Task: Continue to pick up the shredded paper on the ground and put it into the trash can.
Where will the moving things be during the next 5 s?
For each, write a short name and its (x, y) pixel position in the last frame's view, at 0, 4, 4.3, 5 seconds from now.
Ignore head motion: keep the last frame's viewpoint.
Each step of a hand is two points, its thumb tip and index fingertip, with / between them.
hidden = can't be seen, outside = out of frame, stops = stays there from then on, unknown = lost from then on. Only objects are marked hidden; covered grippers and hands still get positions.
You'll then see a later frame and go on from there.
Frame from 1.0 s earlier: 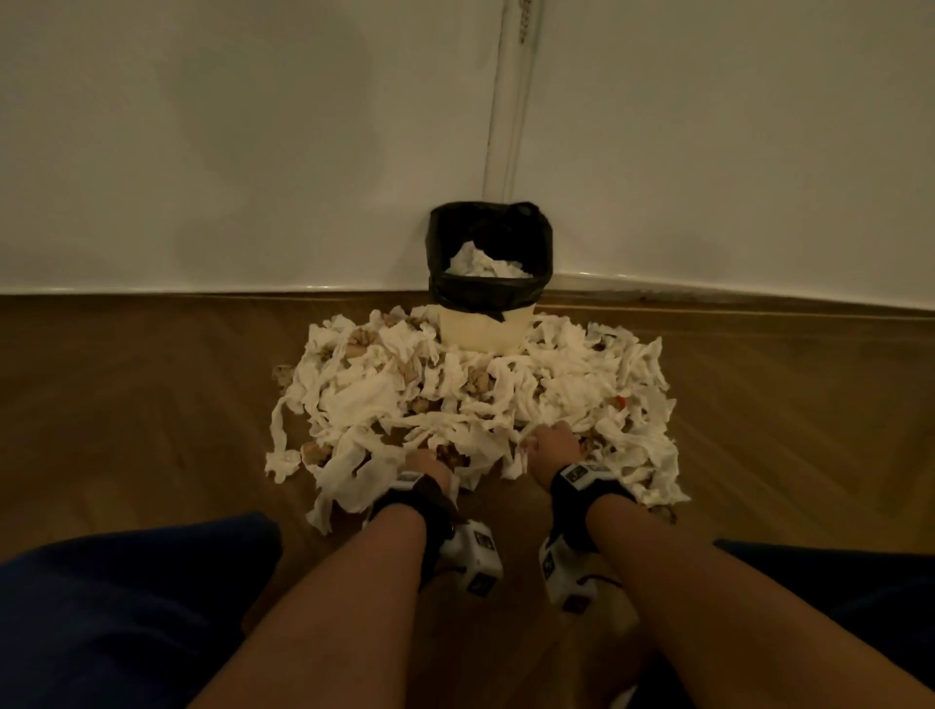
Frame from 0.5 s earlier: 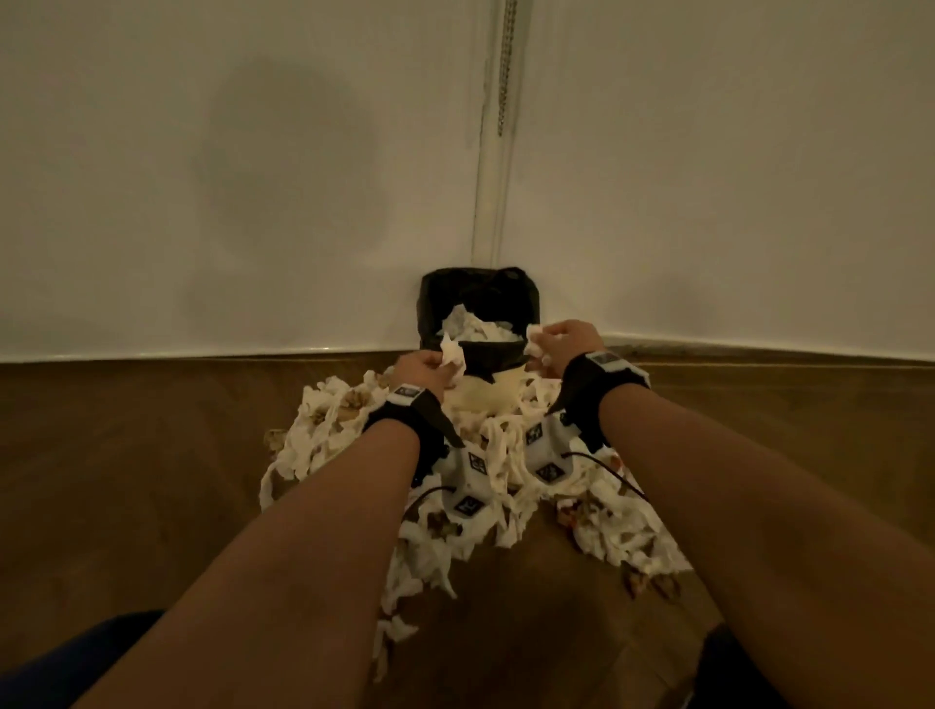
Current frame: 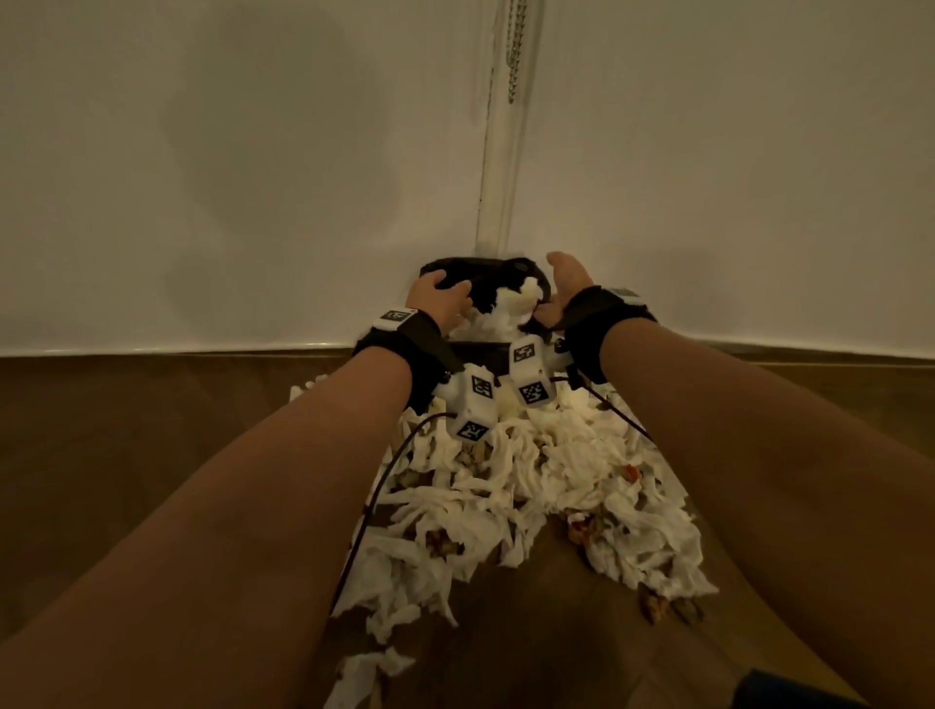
small white tissue wad: hidden (538, 298) (506, 321) (506, 321)
right hand: (541, 264)/(541, 275) (541, 301)/(529, 305) (540, 305)/(532, 309) (485, 339)/(470, 354)

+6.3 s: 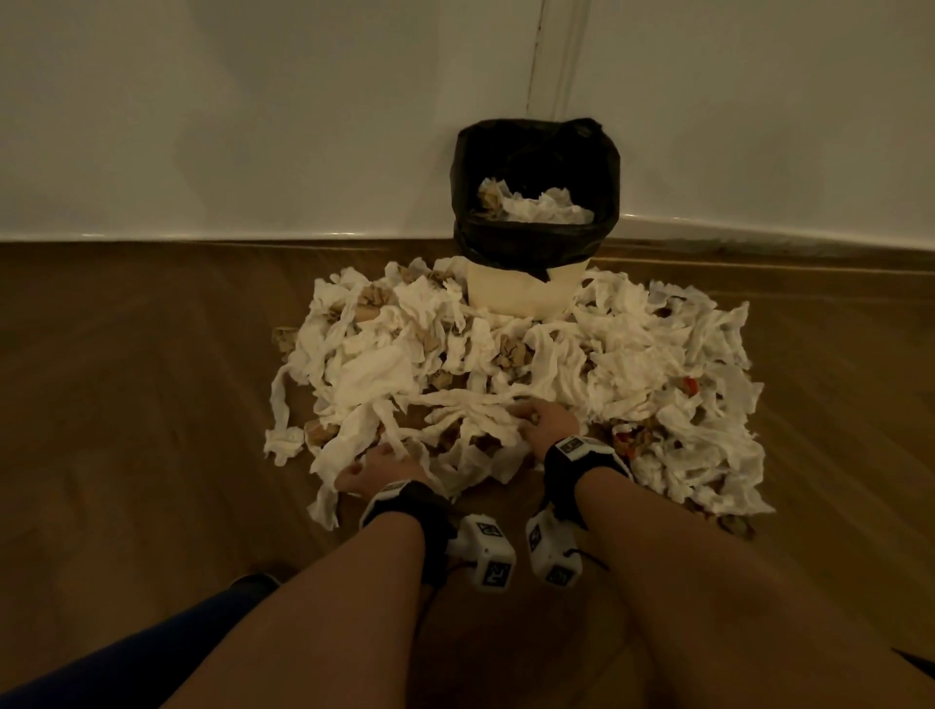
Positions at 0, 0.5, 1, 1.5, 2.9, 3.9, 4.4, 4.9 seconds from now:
broad white tissue piece: (355, 436) (354, 451) (373, 421) (396, 395) (488, 115) (506, 145) (518, 196) (518, 196)
long twisted white tissue: (497, 414) (510, 428) (538, 415) (538, 372) (604, 182) (570, 188) (567, 166) (567, 166)
left hand: (405, 460)/(382, 450) (419, 440)/(382, 421) (383, 434)/(364, 408) (421, 398)/(394, 397) (488, 116)/(464, 103) (507, 155)/(476, 149) (488, 187)/(502, 186) (432, 456)/(441, 450)
right hand: (525, 424)/(518, 413) (525, 417)/(528, 419) (571, 400)/(551, 397) (553, 380)/(550, 351) (620, 155)/(614, 141) (584, 200)/(584, 180) (625, 264)/(611, 249) (574, 431)/(564, 431)

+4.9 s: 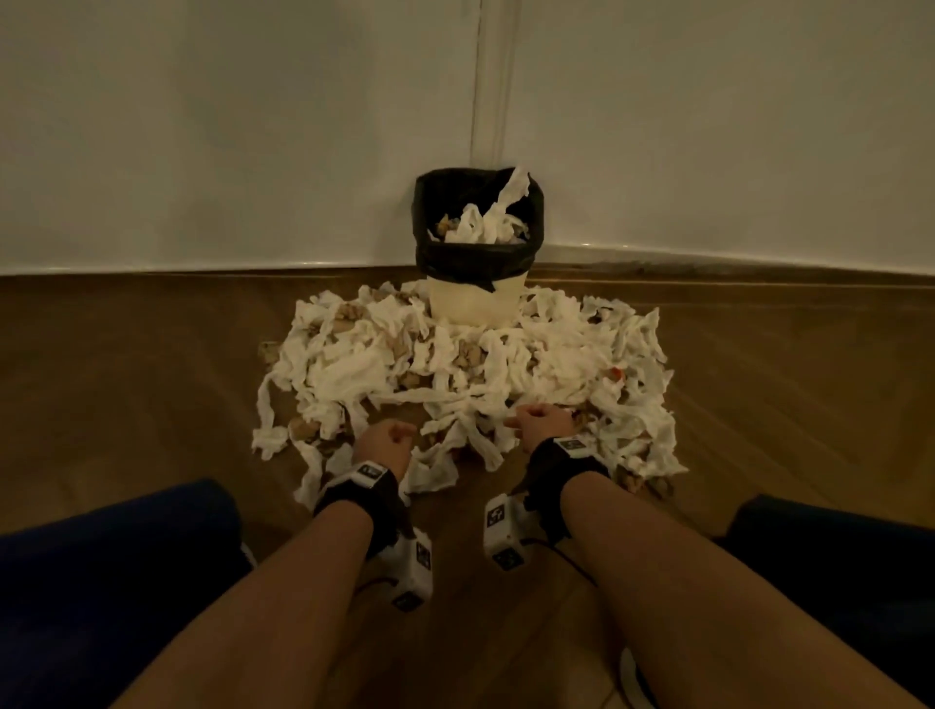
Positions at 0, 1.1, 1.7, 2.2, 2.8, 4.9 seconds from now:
crumpled white tissue strips: (430, 468) (409, 473) (409, 475) (418, 478) (401, 479) (455, 191)
small clump of paper scraps: hidden (464, 437) (477, 455) (483, 454) hidden (528, 220)
left hand: (406, 433)/(414, 431) (375, 488)/(378, 462) (375, 467)/(365, 467) (443, 484)/(418, 470) (389, 490)/(400, 453) (465, 192)/(464, 190)
right hand: (523, 406)/(516, 409) (489, 425)/(474, 417) (496, 454)/(487, 441) (466, 444)/(481, 449) (481, 464)/(483, 459) (528, 195)/(531, 205)

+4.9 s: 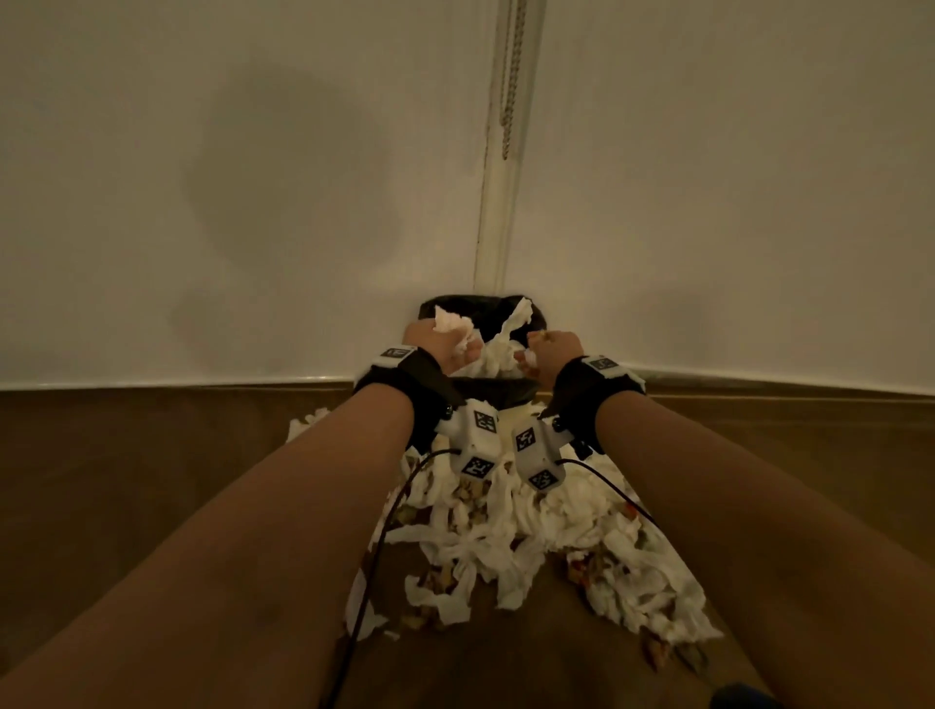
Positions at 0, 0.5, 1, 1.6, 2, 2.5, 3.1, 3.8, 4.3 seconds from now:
crumpled white tissue strips: (456, 327) (475, 356) (475, 356) (475, 356) (475, 356) (475, 356) (475, 356) (475, 356) hidden
brown and white paper scraps: (438, 596) (438, 596) (446, 588) (454, 578) (436, 628) hidden hidden hidden (483, 339)
crumpled white tissue: hidden hidden hidden hidden hidden (521, 561) (516, 599) (585, 486) (612, 329)
left hand: (466, 335)/(465, 335) (452, 295)/(453, 320) (431, 492)/(441, 488) (471, 596)/(444, 559) (439, 626)/(420, 604) (454, 589)/(455, 612) (431, 598)/(449, 583) (493, 472)/(468, 505) (482, 313)/(483, 302)
right hand: (530, 334)/(533, 339) (546, 334)/(539, 338) (565, 481)/(562, 478) (539, 579)/(528, 577) (538, 579)/(535, 575) (507, 641)/(498, 579) (533, 629)/(528, 600) (578, 499)/(575, 488) (597, 303)/(612, 294)

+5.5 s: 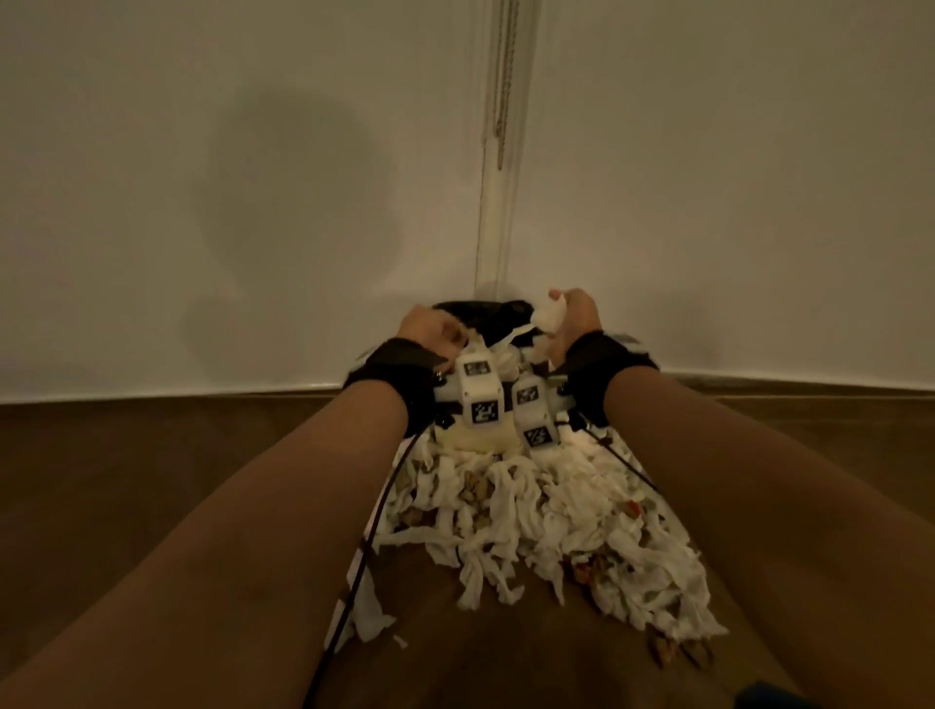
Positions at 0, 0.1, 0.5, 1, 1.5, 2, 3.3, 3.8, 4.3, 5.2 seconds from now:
brown and white paper scraps: (466, 319) (465, 317) (497, 325) stops
crumpled white tissue: (549, 314) (539, 309) (524, 335) stops
white tissue strip: (362, 590) (362, 590) (362, 590) (362, 590) (362, 590) (362, 590) (375, 592) (380, 594) (412, 572) (468, 447)
folded white tissue wad: hidden hidden hidden hidden (493, 577) (474, 555) (477, 605) (501, 594) (542, 611) (576, 433)
right hand: (557, 294)/(543, 295) (550, 290)/(528, 284) (579, 315)/(549, 328) (590, 458)/(567, 458) (491, 602)/(491, 572) (458, 620)/(450, 579) (486, 622)/(471, 593) (515, 591)/(514, 585) (553, 620)/(540, 609) (564, 441)/(552, 440)

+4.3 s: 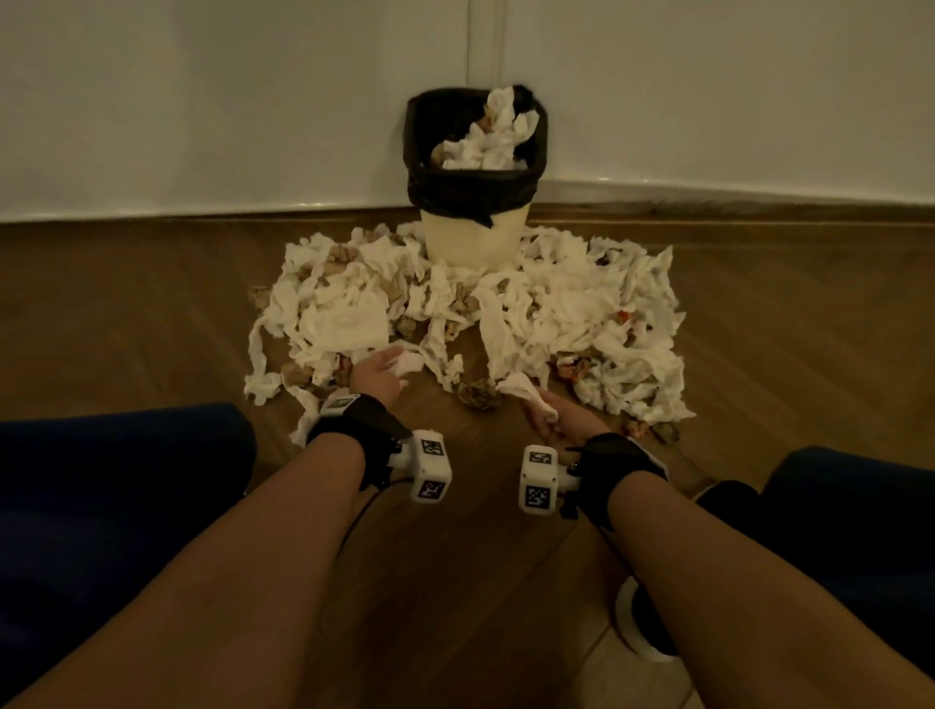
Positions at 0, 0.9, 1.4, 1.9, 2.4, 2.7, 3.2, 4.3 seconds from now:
white tissue strip: (405, 361) (455, 227) (445, 92) (444, 139) (441, 123) stops
folded white tissue wad: (526, 393) (568, 201) (561, 58) (489, 108) (486, 156) stops
left hand: (395, 379)/(402, 352) (429, 220)/(439, 206) (419, 78)/(421, 66) (412, 95)/(419, 121) (432, 98)/(444, 113) (434, 231)/(445, 236) (466, 388)/(470, 374) (411, 391)/(413, 383)
right hand: (535, 396)/(524, 388) (554, 203)/(541, 208) (540, 111)/(539, 92) (497, 120)/(504, 115) (544, 150)/(535, 141) (547, 244)/(535, 247) (535, 371)/(522, 370) (490, 388)/(478, 386)

